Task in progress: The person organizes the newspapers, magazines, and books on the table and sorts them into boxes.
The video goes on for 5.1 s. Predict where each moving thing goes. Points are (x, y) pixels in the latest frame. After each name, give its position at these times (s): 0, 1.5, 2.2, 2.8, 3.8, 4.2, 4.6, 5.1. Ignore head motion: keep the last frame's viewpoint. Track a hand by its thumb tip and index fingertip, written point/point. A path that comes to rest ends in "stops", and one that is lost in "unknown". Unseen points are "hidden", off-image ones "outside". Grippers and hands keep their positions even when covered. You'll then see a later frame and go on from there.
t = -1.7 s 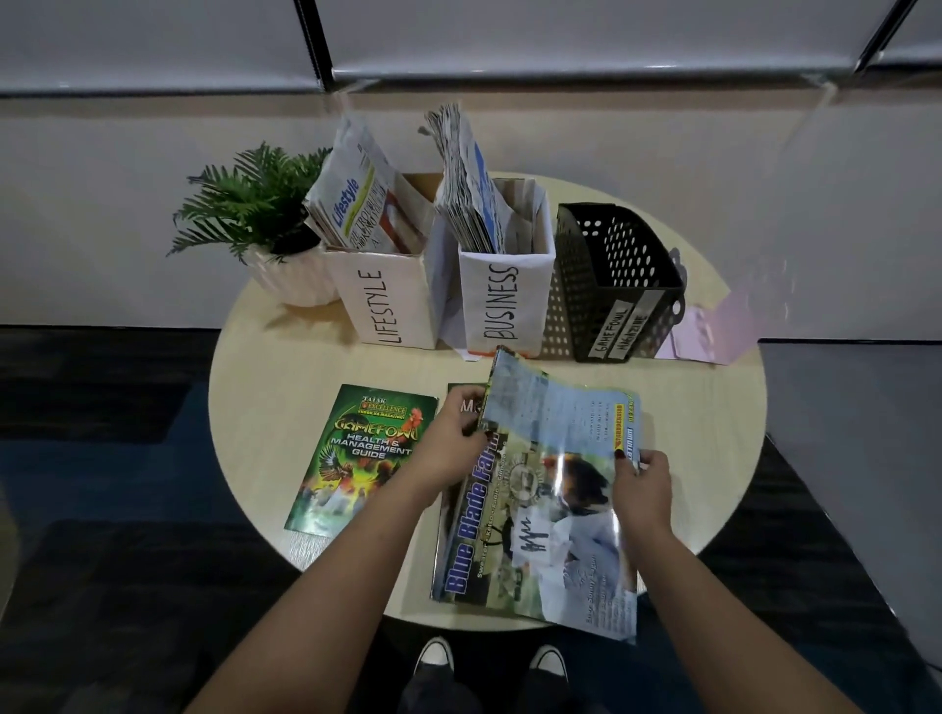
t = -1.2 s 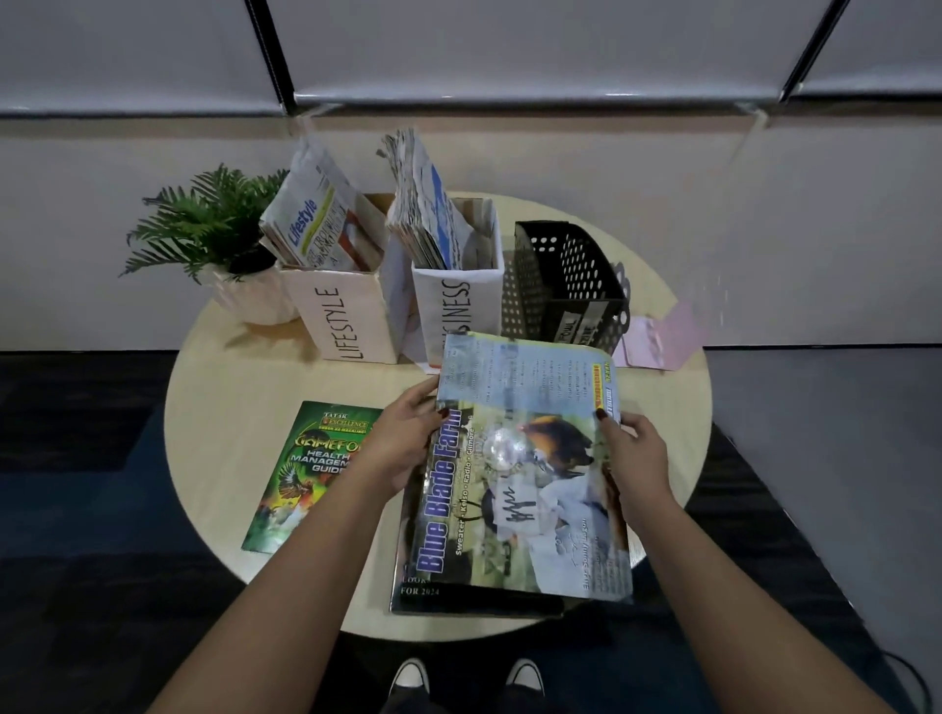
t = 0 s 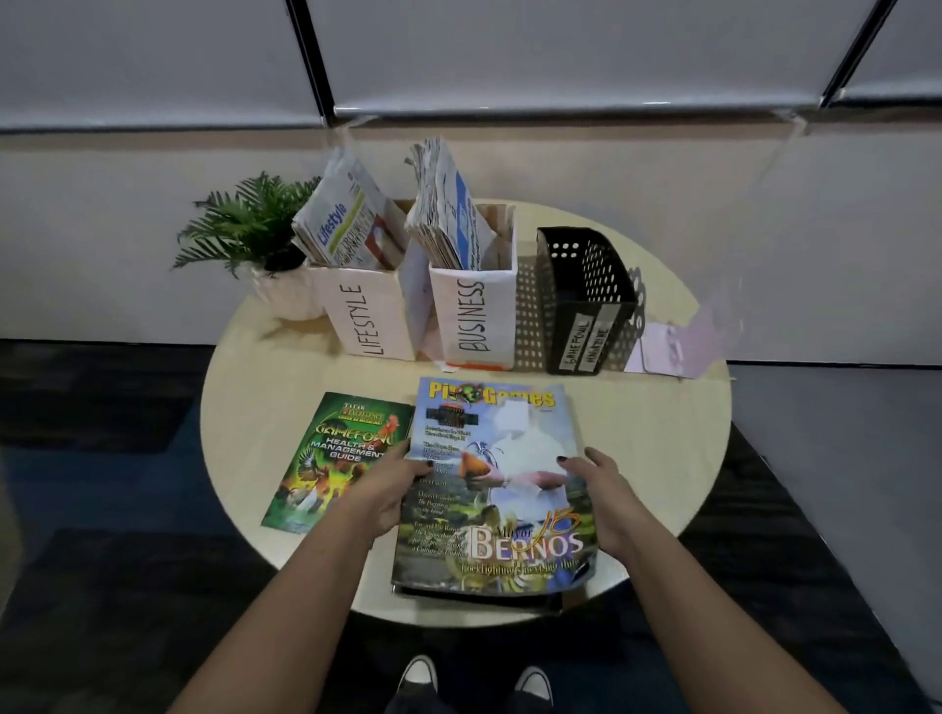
blue Pit Games magazine: (493, 486) (505, 503) (538, 492) (533, 490) (362, 454) (357, 447) stops
green Gamefowl guide booklet: (339, 461) (353, 448) (462, 508) (456, 503) (294, 458) (275, 455) stops
green Gamefowl guide booklet: hidden hidden hidden hidden (410, 384) (410, 384) (410, 384) (459, 433)
black Morning Star magazine: (478, 598) hidden hidden hidden (457, 492) (469, 490) (503, 496) (555, 499)
left hand: (427, 470)/(434, 451) (304, 444)/(309, 432) (435, 491)/(416, 475) (424, 467)/(415, 475) (265, 440)/(243, 429) (422, 452)/(417, 442) (445, 455)/(461, 423) (451, 458)/(404, 429)
right hand: (560, 461)/(576, 456) (564, 457)/(558, 452) (539, 455)/(553, 447) (546, 439)/(546, 436) (484, 472)/(556, 447) (508, 466)/(553, 457) (590, 447)/(589, 468) (622, 445)/(641, 454)

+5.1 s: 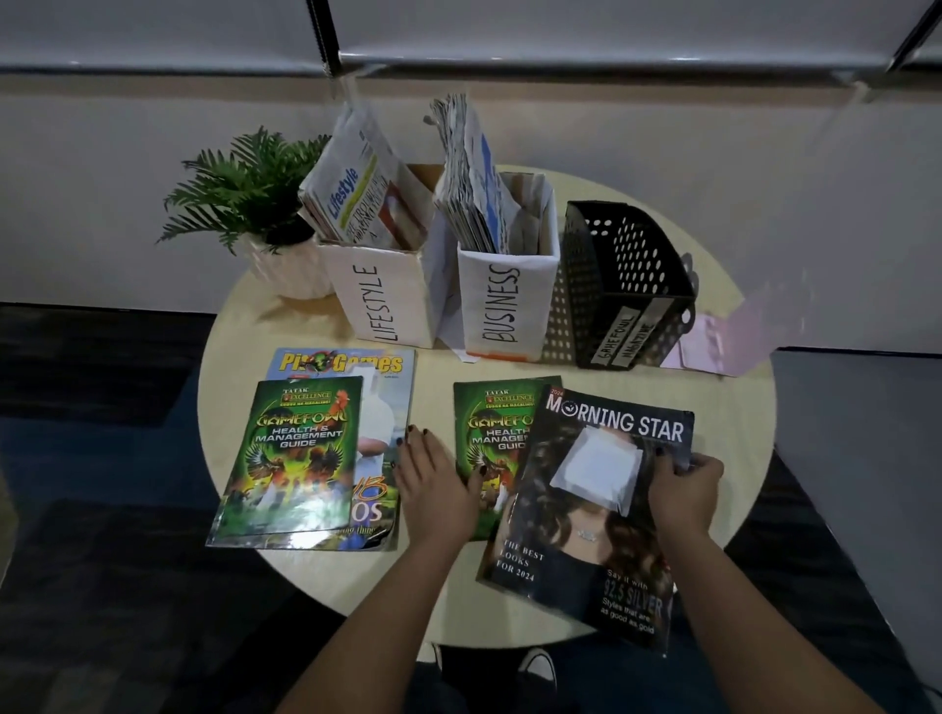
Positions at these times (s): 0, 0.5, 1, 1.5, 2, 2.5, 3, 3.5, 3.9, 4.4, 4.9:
blue Pit Games magazine: (371, 442) (371, 442) (371, 442) (371, 442) (386, 420) (331, 359) (421, 315) (439, 338) (436, 339) (451, 343) (462, 340)
green Gamefowl guide booklet: (296, 456) (296, 456) (296, 456) (296, 456) (245, 490) hidden hidden hidden hidden hidden hidden
green Gamefowl guide booklet: (497, 449) (501, 452) (354, 434) (266, 457) (256, 478) (253, 490) (290, 393) (324, 430) (311, 418) (310, 406) (325, 401)
black Morning Star magazine: (592, 512) (588, 512) (590, 494) stops
left hand: (474, 461)/(423, 427) (480, 460)/(456, 421) (315, 426)/(300, 388) (279, 457)/(231, 432) (269, 434)/(256, 448) (266, 456)/(272, 436) (309, 389)/(309, 366) (338, 405)/(321, 364) (326, 381)/(318, 350) (338, 386)/(325, 350) (349, 391)/(355, 375)
right hand: (663, 452)/(681, 461) (599, 476)/(676, 456) (530, 447)/(571, 409) (352, 490)/(403, 445) (345, 502)/(390, 452) (360, 440)/(423, 420) (410, 363)/(458, 324) (425, 397)/(490, 363) (446, 393)/(479, 362) (439, 393)/(484, 366) (449, 385)/(483, 365)

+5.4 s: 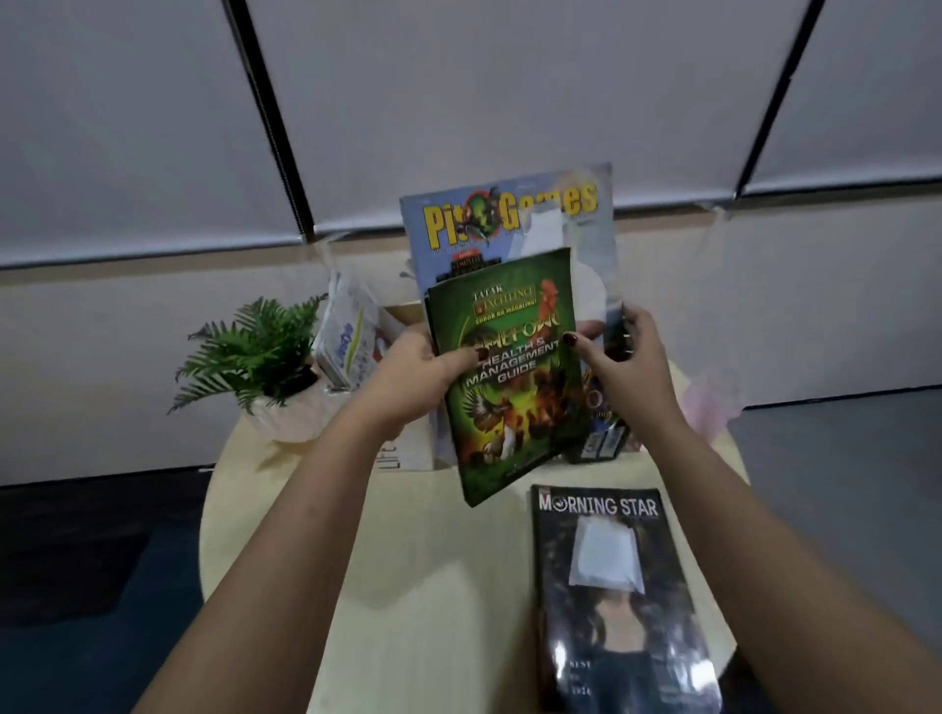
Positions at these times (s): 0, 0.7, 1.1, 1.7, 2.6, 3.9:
blue Pit Games magazine: (523, 250) (554, 250) (560, 289) (545, 303) (563, 326) (560, 310)
green Gamefowl guide booklet: (508, 372) (587, 310) (582, 336) (576, 347) (594, 362) (599, 361)
left hand: (478, 352)/(476, 338) (584, 305)/(578, 309) (591, 348)/(584, 352) (574, 346)/(566, 343) (581, 364)/(581, 362) (598, 356)/(576, 328)
right hand: (572, 333)/(602, 308) (641, 370)/(624, 351) (638, 383)/(630, 351) (642, 386)/(636, 352) stops

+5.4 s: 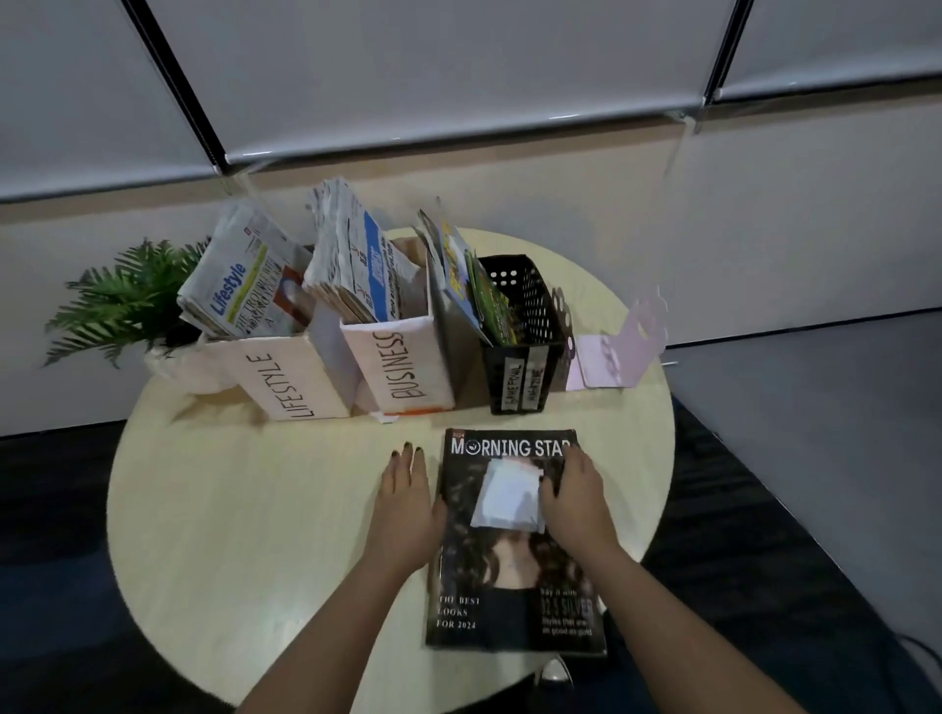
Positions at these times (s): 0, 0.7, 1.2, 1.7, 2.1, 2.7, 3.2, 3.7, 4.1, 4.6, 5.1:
black Morning Star magazine: (512, 534) (499, 552) (483, 444) (483, 463) (593, 338) (625, 285) (628, 283) (619, 291) stops
left hand: (437, 488)/(416, 445) (469, 491)/(468, 502) (436, 445)/(442, 429) (446, 434)/(455, 414) (563, 320)/(578, 302) (610, 291)/(596, 287) (610, 289)/(610, 296) (579, 260)/(584, 280) (578, 271)/(572, 271) (568, 277)/(567, 278) (568, 278)/(572, 288)
right hand: (546, 475)/(564, 445) (524, 524)/(555, 491) (520, 418)/(560, 401) (520, 411)/(554, 397) (652, 333)/(676, 317) (663, 316)/(642, 306) (669, 318)/(653, 309) (672, 317)/(659, 305) (671, 327)/(661, 312) (663, 336)/(666, 324) (659, 314)/(671, 297)

